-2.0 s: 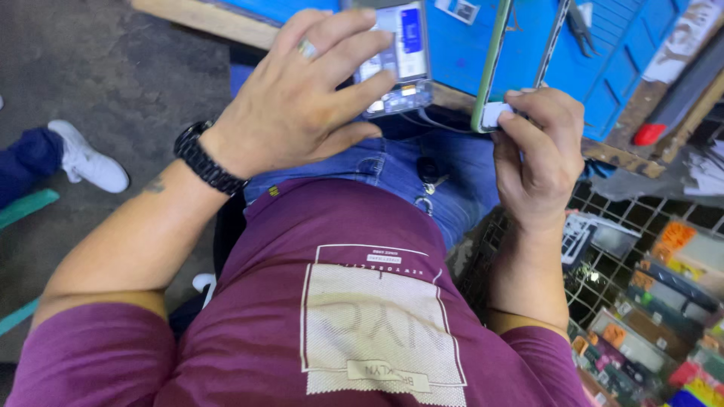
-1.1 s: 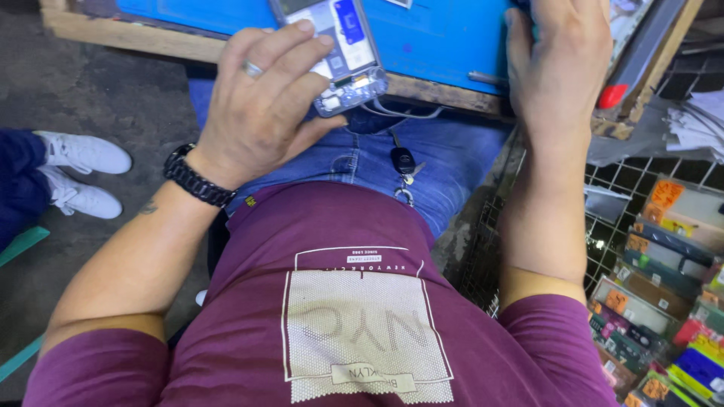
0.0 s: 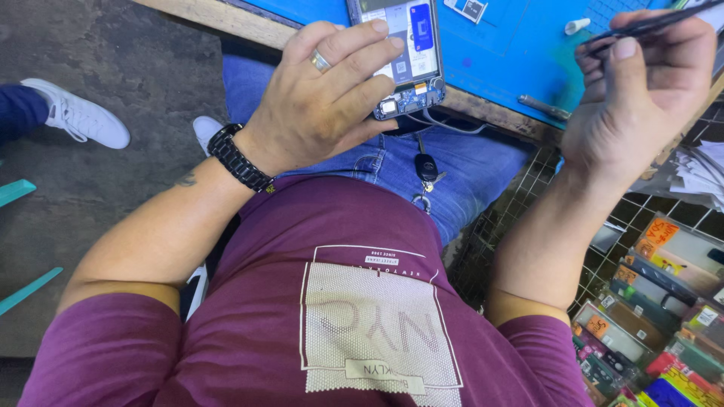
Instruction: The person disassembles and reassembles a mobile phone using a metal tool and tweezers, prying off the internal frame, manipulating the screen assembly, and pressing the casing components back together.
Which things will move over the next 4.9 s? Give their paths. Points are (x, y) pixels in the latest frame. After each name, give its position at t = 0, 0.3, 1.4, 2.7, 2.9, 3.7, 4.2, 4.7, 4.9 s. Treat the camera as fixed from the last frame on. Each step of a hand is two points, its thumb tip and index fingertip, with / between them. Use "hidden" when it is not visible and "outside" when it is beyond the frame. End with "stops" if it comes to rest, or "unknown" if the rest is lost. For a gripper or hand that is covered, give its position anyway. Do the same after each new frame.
black curved tweezers: (654, 23) (526, 98) (458, 143) (432, 156) (427, 159) (447, 156) (441, 155) stops
left hand: (371, 126)/(380, 89) (369, 127)/(384, 93) (380, 120)/(379, 96) (375, 109)/(382, 100) (375, 108)/(381, 100) (382, 115)/(382, 97) stops
right hand: (623, 42)/(651, 31) (507, 102)/(538, 91) (444, 128)/(446, 124) (420, 125)/(425, 133) (415, 127)/(423, 131) (435, 129)/(439, 134) (426, 127)/(434, 129) (421, 123)/(429, 130) (419, 121)/(428, 131)

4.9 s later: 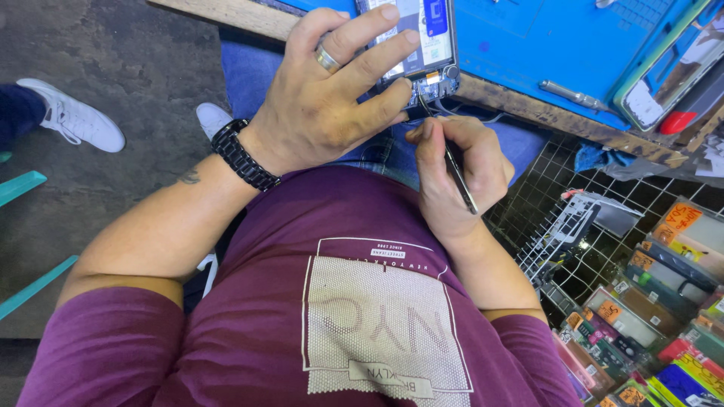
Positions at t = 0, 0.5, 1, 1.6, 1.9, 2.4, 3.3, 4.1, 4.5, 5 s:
black curved tweezers: (448, 155) (436, 157) (434, 157) (440, 152) (436, 154) (432, 158) (486, 145) (634, 118) (634, 81) (617, 85)
left hand: (386, 112)/(390, 90) (387, 112)/(389, 91) (386, 111)/(388, 90) (388, 113)/(389, 91) (388, 108)/(388, 92) (387, 109)/(389, 91) (377, 100)/(405, 88) (372, 117)/(394, 86) (369, 107)/(391, 96) (370, 107)/(391, 96)
right hand: (429, 118)/(439, 128) (417, 121)/(429, 125) (416, 122)/(427, 126) (423, 119)/(433, 127) (418, 120)/(431, 125) (414, 121)/(426, 123) (474, 126)/(488, 123) (606, 86)/(635, 77) (610, 116)/(636, 46) (614, 138)/(659, 81)

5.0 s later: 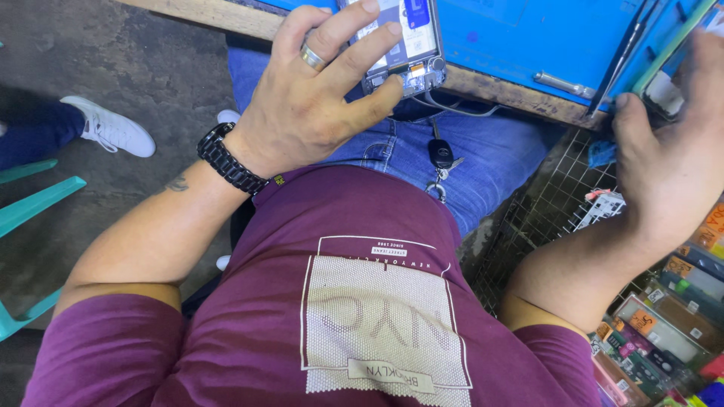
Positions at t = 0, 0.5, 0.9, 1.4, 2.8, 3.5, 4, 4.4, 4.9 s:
green phone frame: (679, 57) (711, 55) (415, 42) (401, 35) (511, 40) (475, 38) (413, 42) (402, 42) (393, 46)
left hand: (364, 100)/(384, 88) (363, 123)/(372, 64) (363, 121)/(353, 60) (363, 121)/(362, 75) (362, 115)/(378, 105) (364, 128)/(369, 102) (367, 133)/(367, 101) (366, 136)/(371, 103) (367, 137)/(374, 103)
right hand: (634, 124)/(680, 58) (652, 98)/(708, 56) (396, 123)/(396, 86) (403, 114)/(412, 73) (598, 95)/(571, 68) (586, 96)/(558, 62) (534, 109)/(522, 65) (528, 114)/(525, 64) (514, 130)/(522, 78)

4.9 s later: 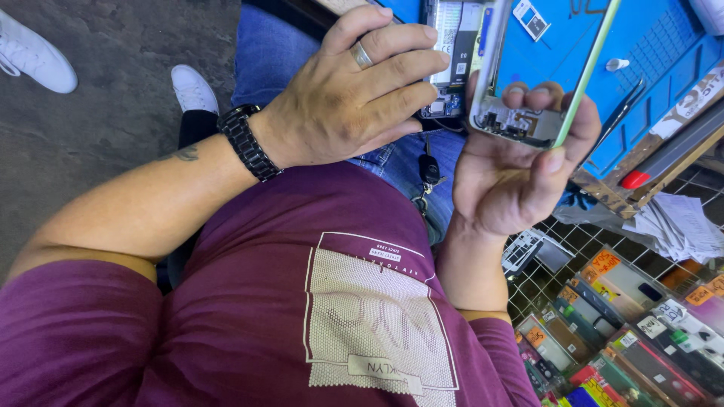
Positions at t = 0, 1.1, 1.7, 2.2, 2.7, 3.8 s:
green phone frame: (541, 59) (601, 77) (637, 73) (634, 73) (619, 70) (594, 72)
right hand: (552, 163)/(570, 117) (533, 159)/(635, 116) (649, 167)/(655, 97) (648, 169)/(650, 100) (630, 169)/(637, 107) (585, 164)/(621, 104)

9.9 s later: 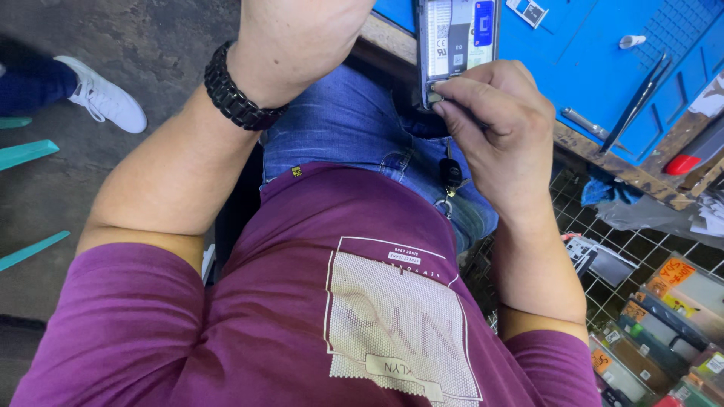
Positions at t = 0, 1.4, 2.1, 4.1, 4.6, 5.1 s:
right hand: (440, 108)/(443, 92) (441, 114)/(446, 94) (438, 109)/(432, 91) (427, 95)/(435, 80) (425, 89)/(450, 76) (518, 97)/(548, 79)

